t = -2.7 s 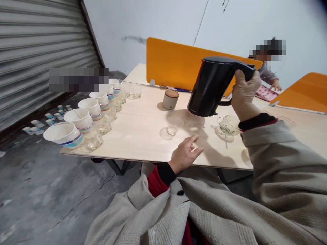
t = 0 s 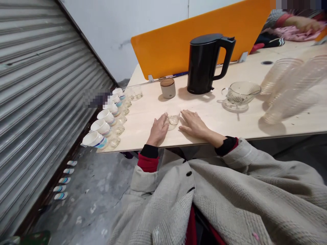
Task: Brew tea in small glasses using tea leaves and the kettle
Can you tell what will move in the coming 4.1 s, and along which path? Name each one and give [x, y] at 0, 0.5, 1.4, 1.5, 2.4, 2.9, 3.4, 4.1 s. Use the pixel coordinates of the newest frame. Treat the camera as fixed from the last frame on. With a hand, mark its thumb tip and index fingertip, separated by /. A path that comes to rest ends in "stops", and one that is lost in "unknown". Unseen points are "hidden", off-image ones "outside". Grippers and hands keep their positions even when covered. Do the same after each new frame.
right hand: [180, 127]/[180, 112] [180, 125]/[184, 113] [183, 124]/[188, 113] unknown

